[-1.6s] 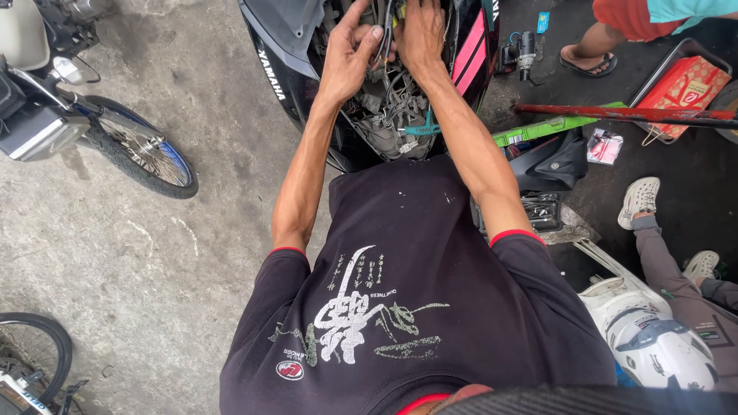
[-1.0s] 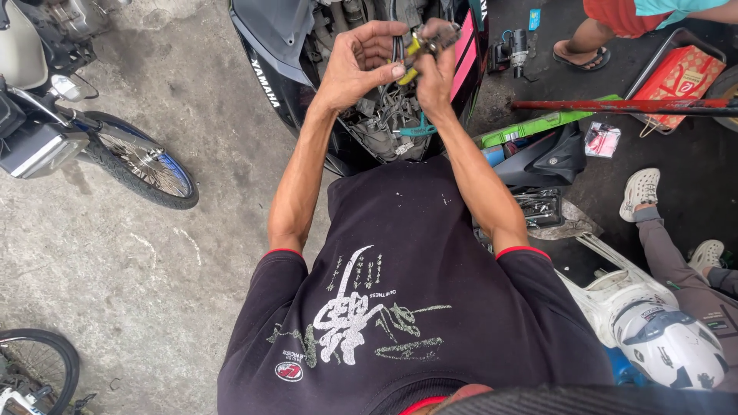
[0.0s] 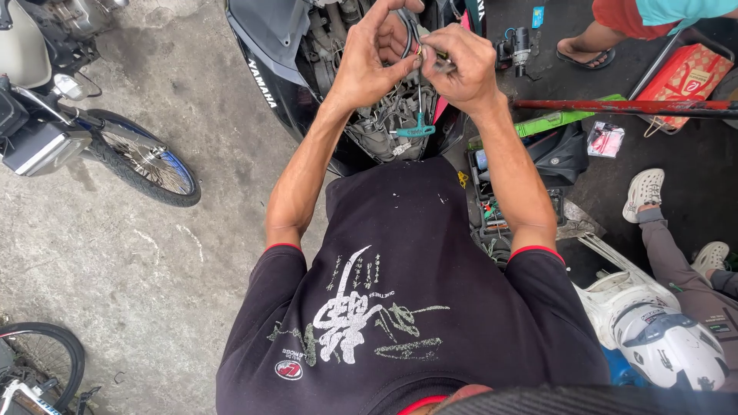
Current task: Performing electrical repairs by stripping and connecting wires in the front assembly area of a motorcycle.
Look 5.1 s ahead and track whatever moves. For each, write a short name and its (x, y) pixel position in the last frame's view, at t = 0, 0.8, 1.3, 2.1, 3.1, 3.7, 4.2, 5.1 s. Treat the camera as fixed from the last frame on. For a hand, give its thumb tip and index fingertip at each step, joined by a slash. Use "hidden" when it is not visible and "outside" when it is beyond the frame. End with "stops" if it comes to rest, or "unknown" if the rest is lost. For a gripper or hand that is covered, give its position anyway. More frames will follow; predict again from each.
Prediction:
yellow-handled wire stripper: (442, 62) (441, 50) (451, 39) (467, 40) (449, 69) (442, 61) (446, 20) (422, 40)
black cable with red and yellow wires: (412, 41) (407, 41) (413, 30) (389, 22) (391, 19) (391, 16) (397, 16) (398, 23)
left hand: (428, 53)/(420, 11) (414, 61)/(405, 19) (378, 41)/(410, 3) (396, 26)/(401, 1) (410, 14)/outside (407, 7)/outside (410, 10)/(411, 2) (405, 31)/outside
right hand: (423, 47)/(424, 42) (428, 44)/(427, 38) (446, 31)/(435, 28) (455, 28)/(459, 9) (441, 82)/(428, 50) (428, 93)/(421, 47) (467, 42)/outside (429, 68)/(400, 39)

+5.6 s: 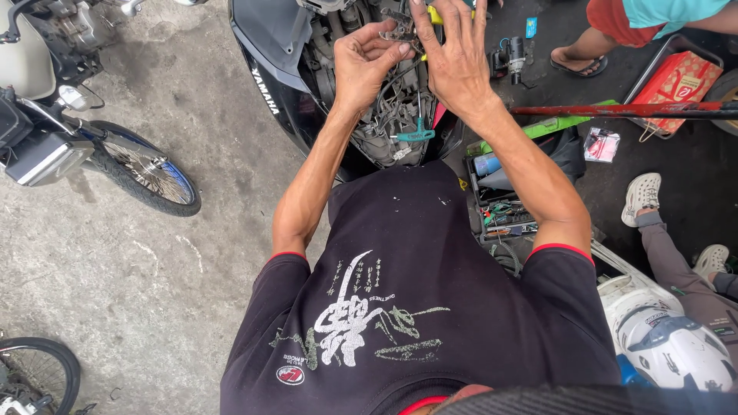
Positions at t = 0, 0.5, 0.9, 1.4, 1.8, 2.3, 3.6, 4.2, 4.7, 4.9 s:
yellow-handled wire stripper: (422, 31) (420, 41) (437, 35) (462, 77) (463, 71) (452, 33) (437, 78) (465, 50) (463, 34) (458, 33)
black cable with red and yellow wires: (395, 35) (399, 38) (396, 33) (400, 45) (402, 32) (410, 32) (408, 44) (409, 29) (422, 31) (426, 37)
left hand: (408, 47)/(399, 25) (410, 49)/(406, 37) (402, 48)/(396, 26) (398, 50)/(412, 22) (408, 36)/(419, 32) (415, 42)/(423, 27) (410, 25)/(409, 7) (412, 45)/(405, 30) (427, 35)/(423, 28) (436, 43)/(433, 35)
right hand: (433, 30)/outside (440, 47)/(411, 3) (429, 58)/outside (450, 100)/(447, 61) (461, 84)/(457, 32) (410, 38)/(432, 14) (414, 64)/(427, 51) (458, 75)/(440, 59) (489, 51)/outside (479, 31)/outside

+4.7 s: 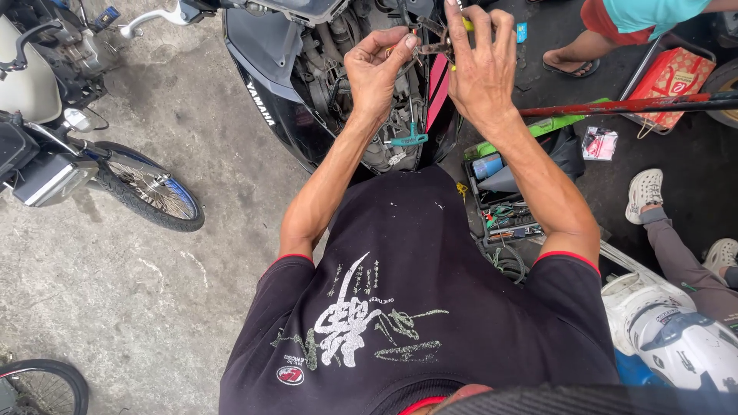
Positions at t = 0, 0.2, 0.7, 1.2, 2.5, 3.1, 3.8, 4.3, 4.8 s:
yellow-handled wire stripper: (447, 38) (443, 37) (444, 41) (433, 61) (476, 112) (473, 109) (393, 57) (431, 69) (427, 69)
black cable with red and yellow wires: (408, 37) (412, 43) (419, 41) (415, 42) (377, 43) (377, 43) (373, 52) (398, 66) (397, 68)
left hand: (412, 40)/(408, 34) (422, 48)/(419, 40) (431, 52)/(424, 54) (422, 60)/(417, 54) (400, 32)/(406, 20) (415, 48)/(407, 63) (246, 162)/(228, 151) (399, 68)/(399, 70) (400, 74)/(398, 59)
right hand: (474, 53)/(453, 1) (463, 34)/outside (454, 44)/(441, 18) (432, 72)/(427, 33) (461, 119)/(465, 90) (459, 116)/(463, 87) (367, 64)/(375, 50) (397, 77)/(410, 60) (399, 74)/(408, 54)

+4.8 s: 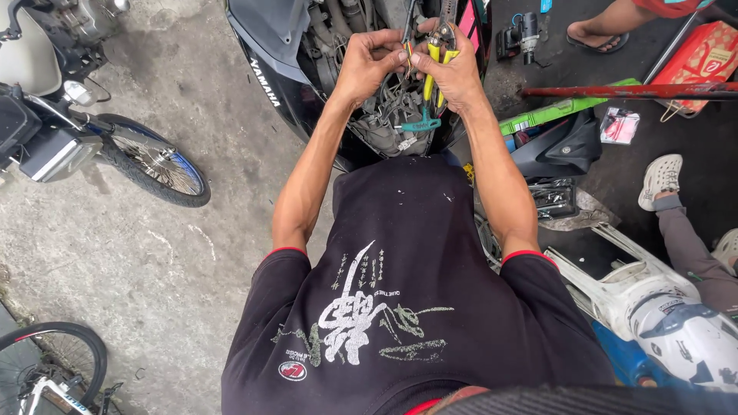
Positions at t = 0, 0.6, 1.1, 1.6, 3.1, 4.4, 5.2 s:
yellow-handled wire stripper: (441, 48) (433, 47) (435, 46) (442, 39) (479, 67) (481, 53) (477, 47)
black cable with red and yellow wires: (407, 44) (403, 43) (407, 35) (408, 35) (427, 41) (444, 28) (443, 24)
left hand: (411, 54)/(409, 36) (401, 53)/(400, 30) (414, 43)/(407, 28) (408, 44)/(402, 53) (443, 49)/(429, 46) (453, 29)/(448, 33) (450, 23)/(445, 30)
right hand: (409, 54)/(420, 31) (406, 53)/(414, 31) (411, 50)/(418, 29) (415, 47)/(426, 22) (433, 72)/(469, 45) (450, 43)/(475, 24) (471, 44)/(470, 28)

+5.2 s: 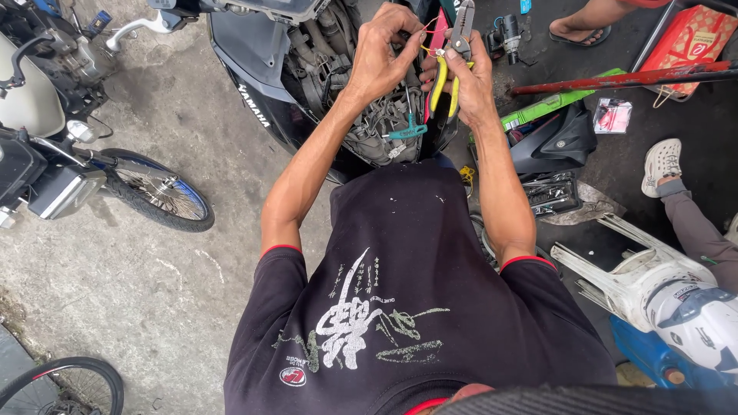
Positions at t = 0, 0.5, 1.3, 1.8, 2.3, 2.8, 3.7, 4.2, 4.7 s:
yellow-handled wire stripper: (453, 53) (452, 59) (429, 59) (426, 62) (428, 65) (427, 63) (419, 53) (454, 58) (451, 41)
black cable with red and yellow wires: (420, 35) (415, 38) (407, 28) (407, 30) (408, 31) (407, 31) (392, 30) (395, 36) (408, 42)
left hand: (423, 33)/(419, 40) (411, 35)/(404, 44) (402, 27)/(396, 39) (406, 31)/(401, 42) (408, 32)/(402, 44) (407, 34)/(403, 43) (417, 35)/(381, 41) (388, 52)/(388, 43) (405, 44)/(403, 44)
right hand: (446, 50)/(444, 35) (447, 50)/(444, 42) (437, 84)/(419, 42) (428, 92)/(410, 46) (426, 85)/(417, 36) (426, 80)/(422, 31) (423, 69)/(406, 12) (439, 76)/(458, 21) (422, 39)/(435, 26)

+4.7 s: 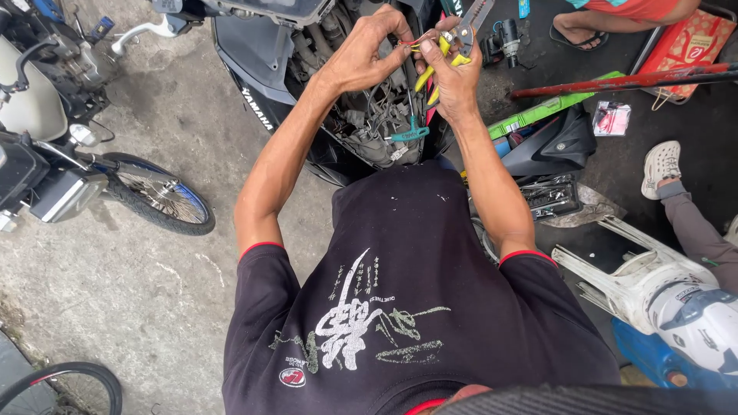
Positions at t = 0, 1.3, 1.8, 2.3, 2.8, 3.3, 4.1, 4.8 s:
yellow-handled wire stripper: (453, 44) (451, 51) (463, 70) (445, 55) (464, 59) (447, 51) (443, 71) (461, 57)
left hand: (408, 46)/(406, 47) (426, 44)/(428, 41) (420, 47)/(422, 45) (416, 45)/(424, 44) (414, 44)/(422, 44) (419, 47)/(421, 48) (416, 47)/(415, 47) (411, 40)/(409, 41)
right hand: (425, 42)/(438, 29) (431, 42)/(436, 51) (428, 61)/(441, 39) (428, 45)/(429, 58) (439, 49)/(442, 36) (429, 48)/(427, 62) (417, 58)/(430, 47) (447, 43)/(437, 47)

